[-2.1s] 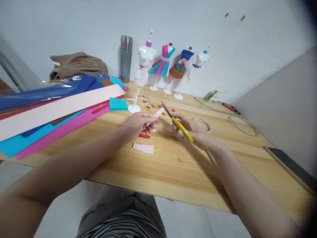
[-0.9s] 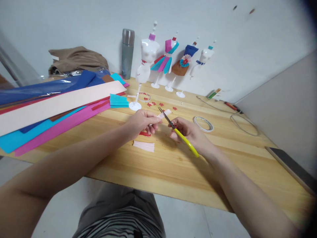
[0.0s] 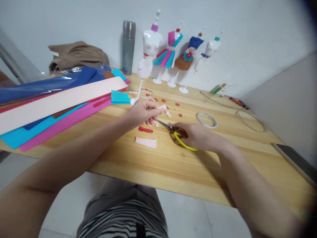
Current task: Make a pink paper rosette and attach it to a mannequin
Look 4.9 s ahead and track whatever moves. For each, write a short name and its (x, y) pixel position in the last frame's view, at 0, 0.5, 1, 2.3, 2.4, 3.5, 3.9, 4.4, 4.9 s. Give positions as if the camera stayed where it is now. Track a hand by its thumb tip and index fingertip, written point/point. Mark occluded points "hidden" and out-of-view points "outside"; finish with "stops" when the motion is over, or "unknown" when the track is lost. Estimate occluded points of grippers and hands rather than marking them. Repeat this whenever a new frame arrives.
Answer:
pleated pale pink paper strip: (158, 110) (162, 128) (154, 130) (157, 133) (157, 133) (159, 131) (162, 131) (160, 131) (159, 134)
left hand: (165, 110)/(158, 119) (162, 129)/(154, 136) (151, 131)/(150, 138) (152, 135)/(150, 139) (154, 135)/(149, 139) (153, 131)/(151, 137) (157, 134)/(158, 134) (152, 129)/(153, 132) (154, 131)/(155, 134)
right hand: (177, 138)/(172, 132) (162, 133)/(160, 122) (157, 132)/(158, 136) (159, 136)/(157, 128) (157, 139)/(154, 131) (161, 137)/(157, 128) (163, 132)/(163, 134) (161, 135)/(159, 132) (164, 131)/(163, 133)

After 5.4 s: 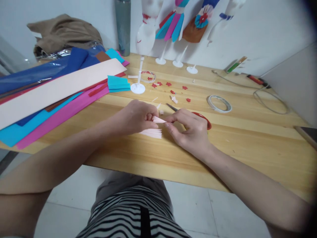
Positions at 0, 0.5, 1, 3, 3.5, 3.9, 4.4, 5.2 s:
pleated pale pink paper strip: (158, 120) (150, 122) (148, 127) (151, 131) (156, 131) (153, 131) stops
left hand: (154, 123)/(154, 122) (138, 129)/(136, 128) (137, 125)/(138, 127) unknown
right hand: (166, 122)/(166, 127) (156, 123)/(158, 129) (155, 126)/(157, 131) (153, 132)/(152, 134) (154, 132)/(153, 134) (155, 131)/(152, 132) stops

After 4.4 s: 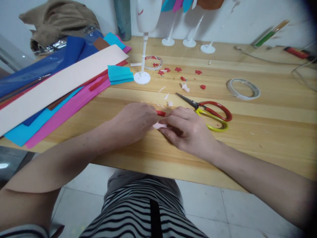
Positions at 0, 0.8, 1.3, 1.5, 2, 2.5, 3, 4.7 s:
pleated pale pink paper strip: (159, 125) (158, 125) (161, 124) (161, 124) (165, 120) (174, 121) (175, 118) hidden
pleated pale pink paper strip: (159, 127) (160, 126) (161, 126) (161, 126) (165, 121) (175, 125) (177, 123) hidden
left hand: (155, 121)/(155, 129) (154, 121)/(149, 129) (156, 122)/(153, 128) (154, 121)/(150, 128) (159, 118)/(153, 125) (164, 119)/(162, 122) (162, 117)/(160, 122) unknown
right hand: (162, 126)/(158, 126) (163, 125)/(160, 127) (162, 124)/(160, 125) (163, 124)/(166, 130) (167, 122)/(169, 126) (176, 119)/(175, 119) (182, 113)/(181, 112) (170, 128)/(169, 113)

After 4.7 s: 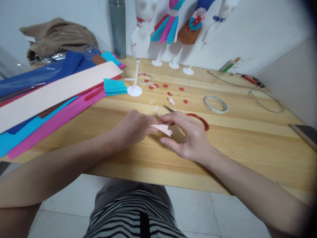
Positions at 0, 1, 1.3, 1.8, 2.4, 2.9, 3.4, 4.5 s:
pleated pale pink paper strip: hidden (161, 129) (161, 126) (160, 128) (159, 131) (159, 130) (159, 122) (159, 124)
right hand: (158, 137)/(158, 123) (169, 123)/(169, 129) (165, 133)/(163, 122) (163, 133)/(163, 129) (163, 132)/(162, 130) (163, 134)/(158, 126) (176, 120)/(171, 112) (167, 122)/(166, 130)

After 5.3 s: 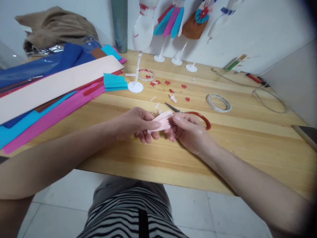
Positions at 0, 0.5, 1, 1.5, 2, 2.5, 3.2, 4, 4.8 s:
pleated pale pink paper strip: (160, 119) (161, 117) (161, 112) (163, 114) (164, 116) (158, 115) (160, 116) (162, 116) (163, 117)
left hand: (166, 128)/(156, 137) (166, 126)/(157, 134) (168, 121)/(159, 129) (164, 123)/(157, 134) (160, 122)/(155, 136) (152, 119)/(152, 124) (150, 118)/(151, 120) (156, 120)/(160, 125) (152, 118)/(149, 129)
right hand: (170, 118)/(169, 129) (168, 123)/(167, 124) (160, 129)/(168, 120) (164, 125)/(169, 126) (166, 123)/(168, 125) (167, 128)/(171, 132) (168, 128)/(171, 131) (168, 125)/(174, 126) (168, 126)/(172, 129)

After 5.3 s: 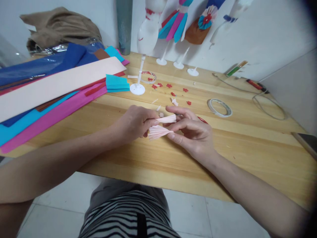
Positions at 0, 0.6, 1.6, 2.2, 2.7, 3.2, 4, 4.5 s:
pleated pale pink paper strip: (166, 119) (167, 122) (167, 123) (166, 123) (166, 126) (167, 127) (164, 129) (167, 126)
pleated pale pink paper strip: (159, 132) (163, 128) (164, 126) (166, 125) (166, 129) (167, 129) (164, 129) (167, 128)
left hand: (154, 121)/(156, 130) (158, 126)/(159, 136) (161, 131)/(162, 126) (158, 125)/(158, 126) (157, 126)/(154, 129) unknown
right hand: (167, 133)/(170, 135) (170, 127)/(174, 128) (168, 127)/(171, 130) (165, 135)/(173, 124) (163, 131)/(163, 125) (164, 130)/(162, 127) (165, 130)/(163, 132) (179, 122)/(176, 119)

